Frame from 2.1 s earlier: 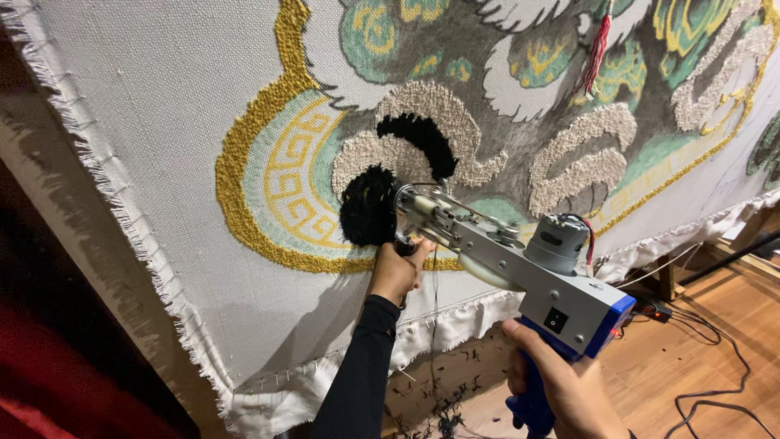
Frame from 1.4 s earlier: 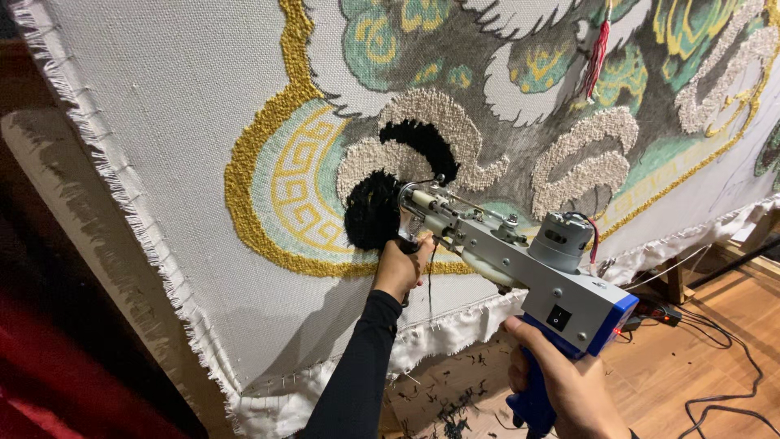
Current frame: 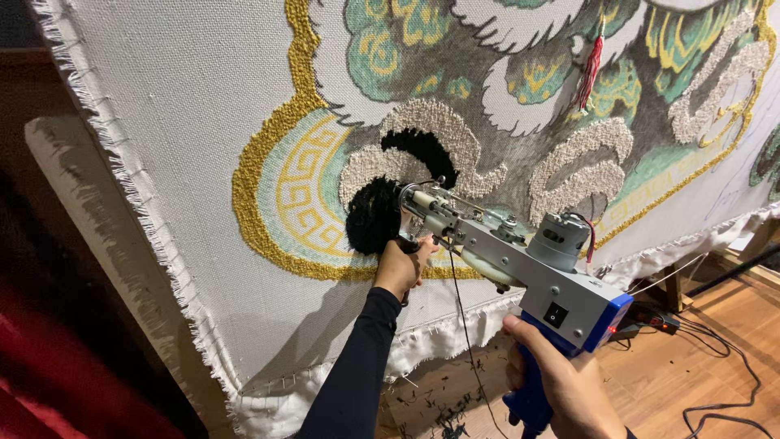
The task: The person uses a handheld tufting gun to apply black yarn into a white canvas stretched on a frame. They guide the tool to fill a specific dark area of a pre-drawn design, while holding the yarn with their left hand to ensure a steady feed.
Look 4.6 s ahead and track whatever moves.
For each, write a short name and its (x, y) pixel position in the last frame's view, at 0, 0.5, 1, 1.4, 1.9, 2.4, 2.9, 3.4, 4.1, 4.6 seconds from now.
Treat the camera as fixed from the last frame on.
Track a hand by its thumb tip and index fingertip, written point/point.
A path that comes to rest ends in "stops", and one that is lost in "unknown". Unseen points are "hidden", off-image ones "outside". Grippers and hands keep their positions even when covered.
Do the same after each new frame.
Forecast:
grey and blue tufting gun: (536, 272) (563, 277) (628, 281) (617, 296) (586, 306) (575, 306) (573, 305) (571, 303) (540, 299) (527, 311)
left hand: (433, 240)/(429, 250) (448, 250)/(447, 239) (486, 263)/(494, 274) (487, 282)/(493, 284) (476, 308)/(479, 315) (467, 305)/(472, 310) (466, 311)/(468, 317) (467, 314)/(467, 320) (450, 296)/(449, 296) (443, 296)/(446, 295)
right hand: (512, 324)/(516, 337) (547, 334)/(542, 336) (637, 351)/(620, 346) (627, 354)/(633, 378) (595, 358)/(577, 355) (587, 358)/(563, 356) (587, 361)/(565, 360) (579, 355)/(562, 354) (540, 350)/(547, 370) (531, 363)/(531, 356)

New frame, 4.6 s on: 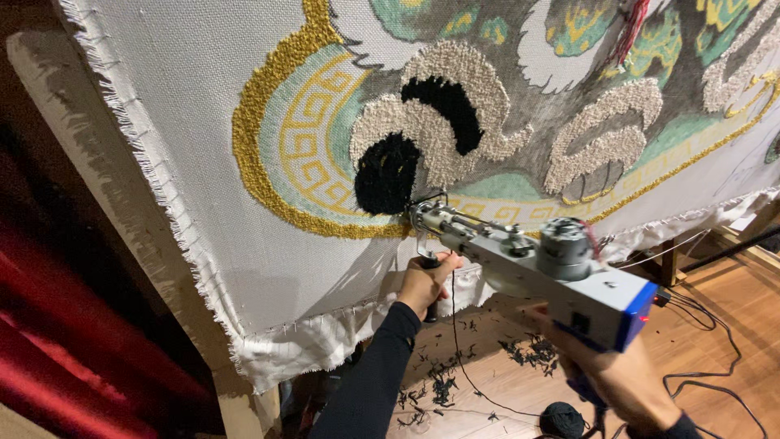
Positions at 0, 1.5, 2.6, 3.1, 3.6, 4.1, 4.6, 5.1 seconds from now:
grey and blue tufting gun: (546, 278) (581, 263) (549, 267) (551, 263) (558, 255) (564, 245) (570, 236) (574, 233)
left hand: (457, 257)/(459, 257) (462, 257)/(462, 269) (450, 243)/(452, 256) (452, 240)/(454, 243) (452, 231)/(454, 238) (458, 229)/(456, 229) (456, 216)/(457, 226) (458, 210)/(455, 226)
right hand: (548, 330)/(547, 324) (589, 318)/(598, 340) (537, 315)/(541, 326) (539, 317)/(544, 329) (544, 307)/(548, 325) (553, 300)/(547, 304) (557, 294)/(544, 295) (560, 288)/(552, 297)

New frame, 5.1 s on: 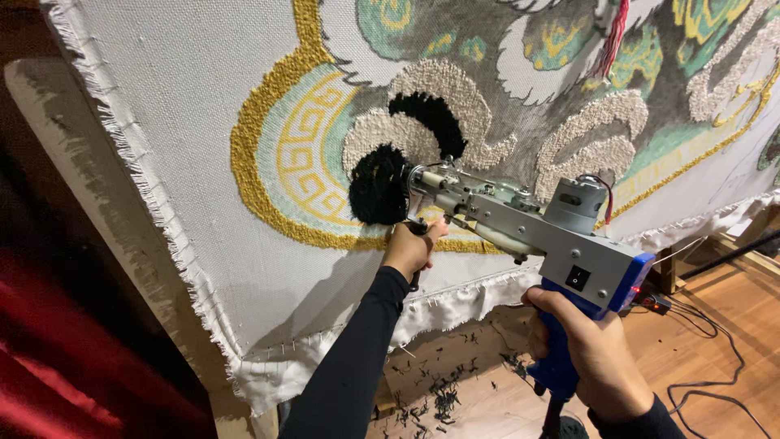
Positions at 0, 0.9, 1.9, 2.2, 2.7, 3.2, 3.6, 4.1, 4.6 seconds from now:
grey and blue tufting gun: (553, 241) (558, 238) (606, 246) (653, 254) (599, 269) (586, 271) (583, 271) (578, 270) (573, 268)
left hand: (444, 222)/(442, 238) (445, 215)/(443, 226) (482, 233)/(482, 233) (502, 231)/(507, 239) (480, 264)/(480, 264) (475, 279)/(477, 285) (475, 288)/(473, 294) (473, 282)/(473, 288) (469, 279)/(466, 287)
right hand: (540, 295)/(534, 304) (541, 294)/(538, 304) (606, 308)/(607, 331) (655, 319)/(653, 340) (618, 337)/(622, 354) (597, 323)/(602, 345) (600, 328)/(604, 345) (592, 325)/(571, 322) (582, 319)/(589, 340)

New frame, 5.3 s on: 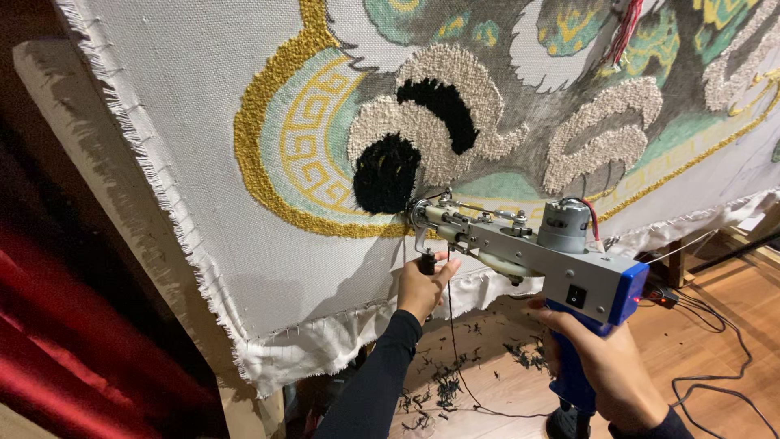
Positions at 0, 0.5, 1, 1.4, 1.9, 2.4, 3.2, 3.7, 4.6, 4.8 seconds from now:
grey and blue tufting gun: (546, 260) (545, 262) (548, 255) (553, 250) (558, 241) (561, 238) (566, 232) (567, 230) (604, 234) (632, 241)
left hand: (458, 261)/(444, 256) (447, 253)/(441, 252) (445, 245)/(441, 245) (446, 239)/(440, 241) (446, 234)/(442, 235) (450, 227)/(444, 230) (450, 217)/(443, 219) (449, 211)/(446, 213) (480, 226)/(471, 210) (497, 230)/(494, 219)
right hand: (546, 314)/(542, 318) (540, 316)/(543, 328) (539, 307)/(541, 325) (546, 306)/(543, 314) (550, 300)/(542, 306) (550, 296)/(546, 301) (556, 292)/(542, 295) (553, 291)/(545, 297) (610, 296)/(609, 324) (643, 309)/(642, 335)

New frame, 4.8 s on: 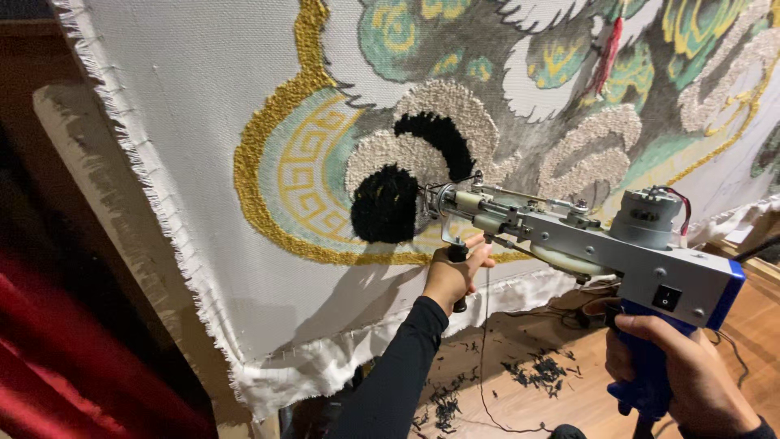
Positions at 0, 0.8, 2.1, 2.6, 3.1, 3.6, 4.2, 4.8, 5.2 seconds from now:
grey and blue tufting gun: (613, 254) (646, 256) (587, 272) (580, 272) (551, 269) (542, 280) (544, 275) (549, 267) (552, 262)
left hand: (488, 247)/(485, 237) (500, 240)/(502, 252) (472, 283)/(481, 285) (469, 283)/(476, 286) (455, 270)/(456, 277) (445, 270)/(446, 279) (443, 263)/(443, 273) (446, 255)/(446, 261) (445, 251)/(443, 257)
right hand: (628, 318)/(629, 343) (658, 320)/(639, 334) (608, 327)/(612, 349) (596, 325)/(600, 347) (557, 319)/(550, 328) (540, 327)/(542, 347) (541, 325)/(534, 337) (545, 320)/(534, 326) (547, 315)/(531, 318)

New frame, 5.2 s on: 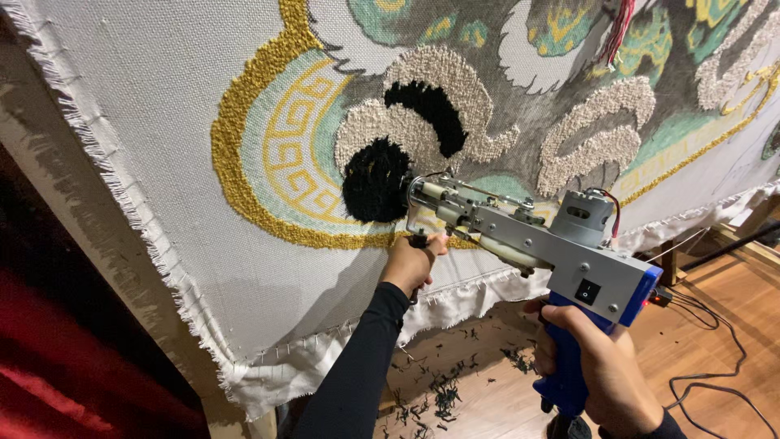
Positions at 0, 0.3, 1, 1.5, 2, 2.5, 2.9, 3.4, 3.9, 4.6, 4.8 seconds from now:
grey and blue tufting gun: (558, 251) (560, 247) (567, 242) (566, 241) (591, 245) (658, 258) (651, 268) (607, 266) (599, 265) (582, 260) (572, 262)
left hand: (442, 238)/(440, 244) (444, 233)/(439, 239) (449, 226)/(438, 234) (446, 223)/(442, 225) (466, 230)/(455, 218) (497, 240)/(503, 250) (495, 257)/(505, 267) (483, 271)/(486, 281) (478, 272)/(481, 284) (471, 265)/(475, 279) (466, 263)/(468, 276)
right hand: (552, 311)/(534, 313) (552, 309)/(540, 313) (558, 302)/(546, 310) (558, 304)/(545, 307) (592, 315)/(590, 328) (669, 331)/(664, 351) (669, 338)/(662, 350) (629, 327)/(605, 329) (622, 328)/(616, 344) (596, 316)/(597, 331) (580, 320)/(585, 340)

